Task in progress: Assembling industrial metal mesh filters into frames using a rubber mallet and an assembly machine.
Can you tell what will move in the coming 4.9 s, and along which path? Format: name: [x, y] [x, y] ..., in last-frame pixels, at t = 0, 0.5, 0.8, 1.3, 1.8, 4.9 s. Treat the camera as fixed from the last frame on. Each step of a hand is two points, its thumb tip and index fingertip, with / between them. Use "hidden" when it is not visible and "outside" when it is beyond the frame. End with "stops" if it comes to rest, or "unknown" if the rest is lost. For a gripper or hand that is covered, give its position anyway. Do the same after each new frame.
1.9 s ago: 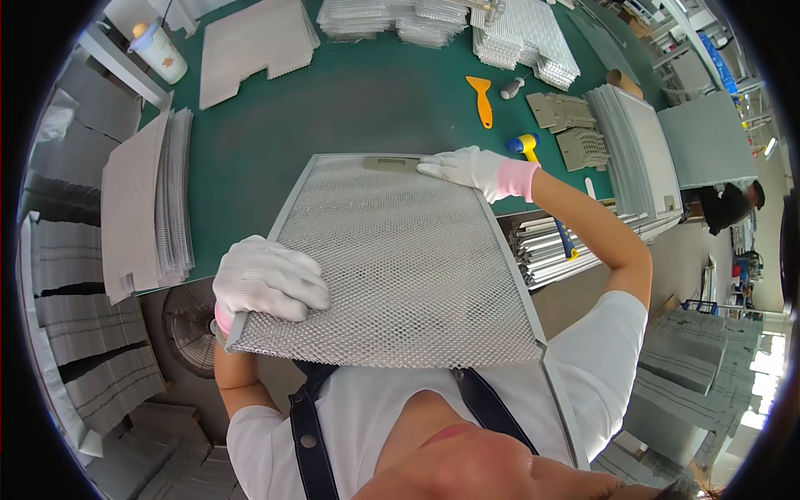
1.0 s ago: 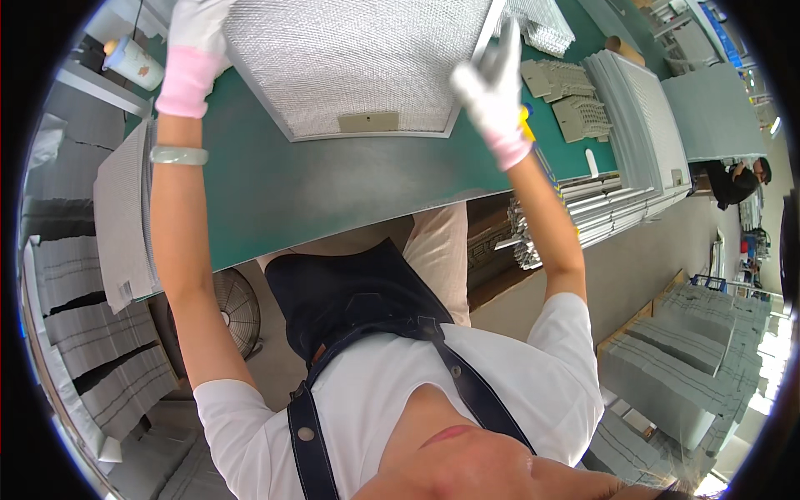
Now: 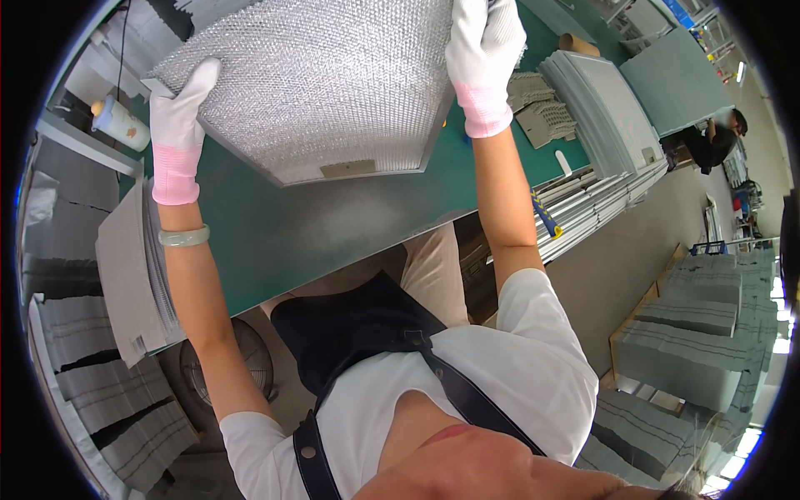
framed metal mesh filter: [331, 87] [321, 101] [324, 95] [343, 94] [352, 235] [332, 129]
left hand: [203, 87]/[207, 64] [201, 105]/[204, 81] [196, 97]/[200, 80] [205, 90]/[231, 61] [274, 229]/[280, 209] [176, 48]/[193, 37]
right hand: outside/[462, 1] outside/[460, 2] [421, 6]/outside [513, 30]/[519, 24] [423, 211]/[401, 181] [430, 40]/[424, 25]

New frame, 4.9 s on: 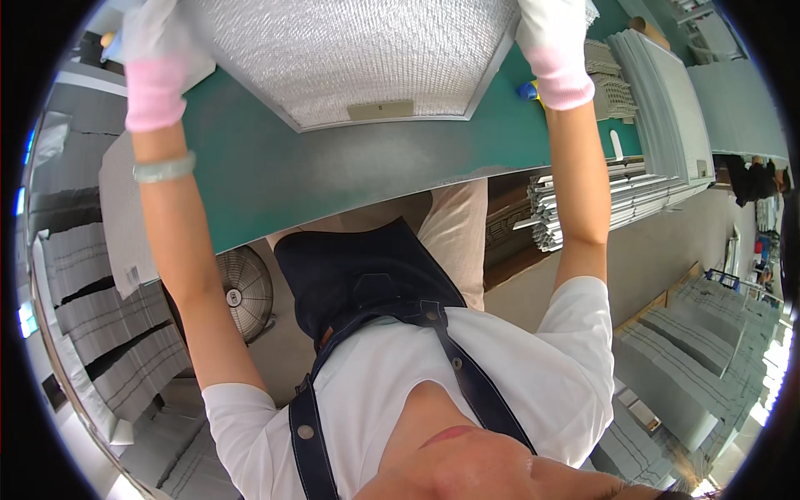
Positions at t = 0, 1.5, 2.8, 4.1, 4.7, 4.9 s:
framed metal mesh filter: [369, 44] [379, 36] [386, 26] [345, 27] [334, 33] [335, 38]

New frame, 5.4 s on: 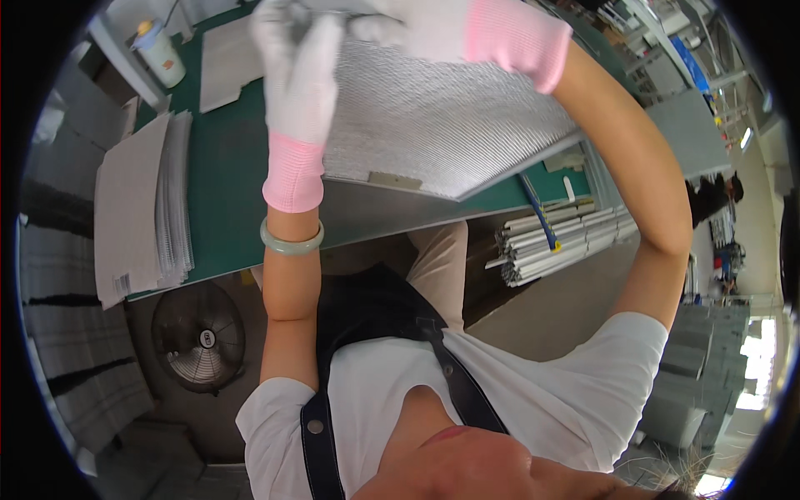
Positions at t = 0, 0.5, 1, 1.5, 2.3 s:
framed metal mesh filter: [425, 110] [373, 108] [354, 98] [338, 102] [342, 102]
yellow and blue rubber mallet: [530, 194] [530, 194] [528, 176] [483, 143] [544, 106]
left hand: [345, 16]/outside [483, 104]/[491, 98] [463, 105]/[446, 80] [460, 96]/[442, 74] [466, 91]/[444, 69]
right hand: [357, 26]/outside [519, 191]/[534, 183] [483, 184]/[468, 186] [466, 169]/[457, 183] [575, 124]/[578, 132]

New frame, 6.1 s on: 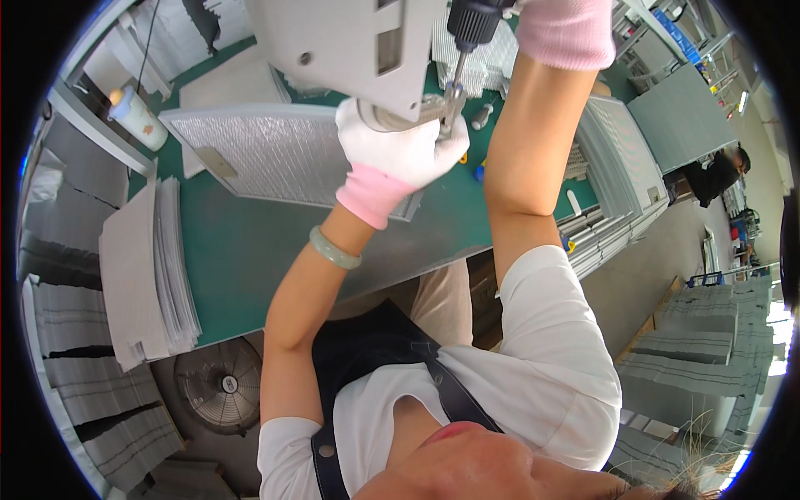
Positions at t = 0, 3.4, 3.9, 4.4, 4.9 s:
framed metal mesh filter: [294, 156] [357, 156] [344, 159] [281, 184] [313, 214]
yellow and blue rubber mallet: [481, 172] [481, 172] [481, 172] [481, 172] [482, 222]
gray electric screw-driving machine: [394, 50] hidden hidden [315, 18] [315, 18]
left hand: [450, 124]/[445, 111] [330, 82]/[285, 77] [315, 77]/[262, 79] [127, 174]/[133, 173] [231, 257]/[215, 246]

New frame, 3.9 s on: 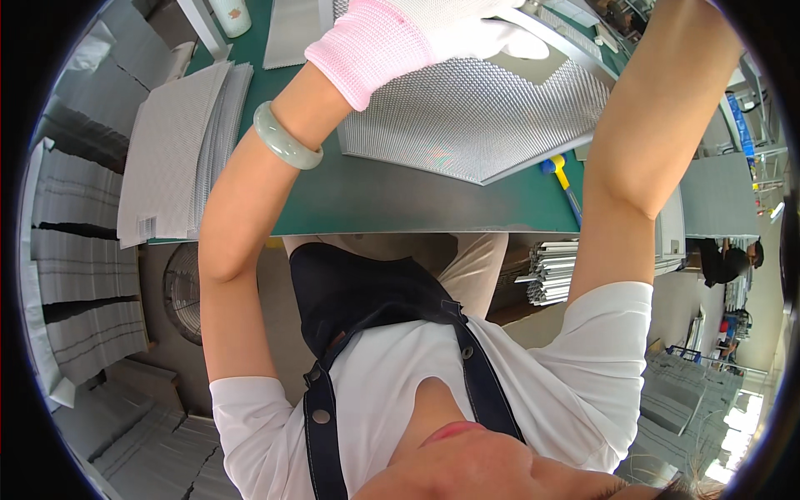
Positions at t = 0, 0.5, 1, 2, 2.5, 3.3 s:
framed metal mesh filter: [469, 110] [389, 106] [393, 147] [397, 137] [386, 138] [402, 169]
yellow and blue rubber mallet: [568, 190] [568, 190] [540, 217] [497, 104] [565, 163] [351, 176]
left hand: [522, 39]/[479, 12] [247, 25]/[241, 32] [294, 157]/[281, 141] [318, 209]/[307, 184] [311, 234]/[312, 212] [358, 291]/[352, 270]

